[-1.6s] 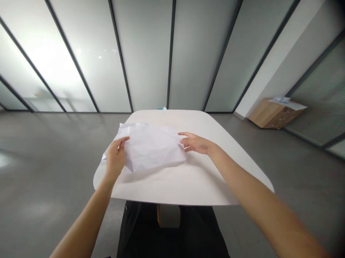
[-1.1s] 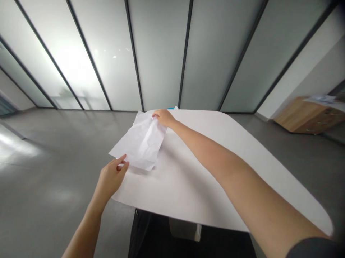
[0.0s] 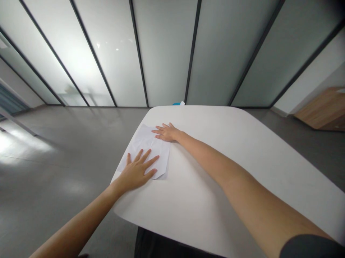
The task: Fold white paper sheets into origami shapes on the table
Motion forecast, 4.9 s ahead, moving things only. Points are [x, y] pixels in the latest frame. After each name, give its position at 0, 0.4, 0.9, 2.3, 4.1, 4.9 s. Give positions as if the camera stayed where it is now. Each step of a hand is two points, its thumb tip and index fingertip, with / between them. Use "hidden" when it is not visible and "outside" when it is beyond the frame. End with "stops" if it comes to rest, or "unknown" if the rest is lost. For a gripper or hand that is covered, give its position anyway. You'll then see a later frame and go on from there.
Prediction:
left hand: [155, 170]/[159, 157] [155, 170]/[158, 157] [154, 165]/[155, 151] [210, 186]/[206, 159] outside [212, 173]/[206, 152]
right hand: [156, 136]/[153, 131] [145, 149]/[140, 146] [189, 137]/[186, 132] [217, 179]/[211, 155] unknown

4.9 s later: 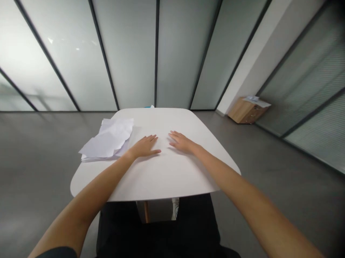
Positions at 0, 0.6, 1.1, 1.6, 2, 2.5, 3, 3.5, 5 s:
creased white paper sheet: [111, 139] [111, 139] [111, 139] [111, 139] [111, 139] [110, 138] [114, 128] [144, 139] [155, 147]
left hand: [160, 152]/[159, 139] [158, 149]/[156, 134] [159, 152]/[156, 139] [159, 152]/[157, 139] [146, 136]/[147, 135] [127, 143]/[126, 139] [122, 132]/[123, 131] [158, 146]/[160, 146] [157, 157]/[153, 142]
right hand: [170, 144]/[168, 135] [165, 147]/[168, 133] [165, 150]/[165, 138] [165, 150]/[165, 138] [166, 147]/[166, 139] [166, 147]/[165, 139] [166, 147]/[165, 139] [164, 138]/[162, 142] [174, 162]/[166, 142]

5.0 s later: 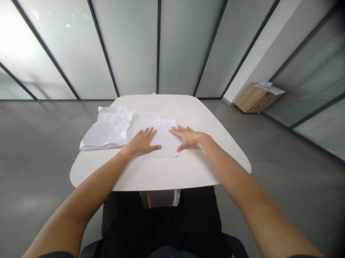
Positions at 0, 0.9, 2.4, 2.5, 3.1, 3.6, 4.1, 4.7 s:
creased white paper sheet: [157, 136] [161, 136] [167, 128] [167, 127] [166, 133] [166, 135] stops
left hand: [160, 147]/[156, 131] [146, 132]/[145, 125] [148, 130]/[143, 120] [149, 129]/[147, 122] [149, 128]/[147, 126] [146, 126]/[148, 126] [153, 132]/[150, 122] [149, 133]/[149, 121]
right hand: [178, 152]/[169, 130] [176, 132]/[178, 128] [182, 127]/[183, 119] [183, 127]/[183, 119] [181, 127]/[181, 125] [185, 126]/[182, 125] [180, 130]/[179, 124] [179, 131]/[176, 123]

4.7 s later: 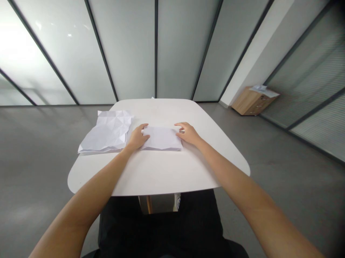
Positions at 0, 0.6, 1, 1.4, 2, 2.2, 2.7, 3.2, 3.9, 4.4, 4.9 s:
creased white paper sheet: [162, 138] [160, 139] [160, 140] [160, 139] [159, 138] [160, 138] [163, 141] [164, 141] [159, 139] [166, 129] [165, 124]
left hand: [148, 136]/[148, 125] [149, 137]/[143, 123] [149, 138]/[150, 136] [149, 138]/[150, 135] [151, 136]/[150, 131] [153, 134]/[151, 130] [154, 136]/[153, 131] [153, 134]/[150, 129] [153, 136]/[150, 129] [162, 135]/[167, 132] [150, 124]/[148, 122]
right hand: [177, 134]/[174, 126] [165, 148]/[161, 139] [163, 148]/[160, 137] [162, 148]/[159, 137] [162, 143]/[160, 133] [165, 135]/[164, 126] [171, 130]/[170, 132] [174, 130]/[171, 130] [164, 138]/[162, 137] [168, 126]/[162, 126] [179, 126]/[172, 122]

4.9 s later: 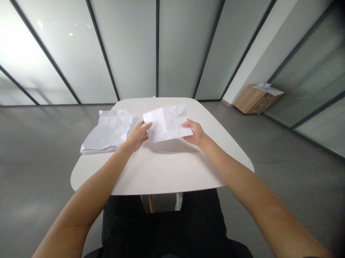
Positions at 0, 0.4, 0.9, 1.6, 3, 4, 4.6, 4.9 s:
creased white paper sheet: [168, 123] [163, 133] [164, 137] [163, 138] [164, 138] [167, 139] stops
left hand: [152, 123]/[150, 121] [151, 132]/[145, 123] [152, 138]/[145, 131] [152, 138]/[156, 134] [154, 141]/[157, 139] [158, 143]/[162, 138] stops
right hand: [181, 125]/[174, 121] [174, 132]/[176, 132] [175, 138]/[182, 132] [172, 144]/[168, 139] [176, 145]/[170, 135] [176, 140]/[175, 129] [178, 141]/[177, 137] [180, 143]/[176, 135]

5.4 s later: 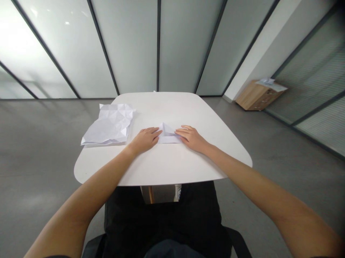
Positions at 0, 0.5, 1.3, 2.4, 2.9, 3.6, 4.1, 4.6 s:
left hand: [158, 137]/[162, 132] [158, 138]/[165, 133] [158, 139]/[165, 135] [159, 138]/[165, 135] [160, 139]/[165, 134] [160, 130]/[159, 131] [161, 130]/[160, 128] [152, 136]/[155, 133]
right hand: [180, 137]/[174, 133] [180, 138]/[173, 136] [170, 132]/[163, 127] stops

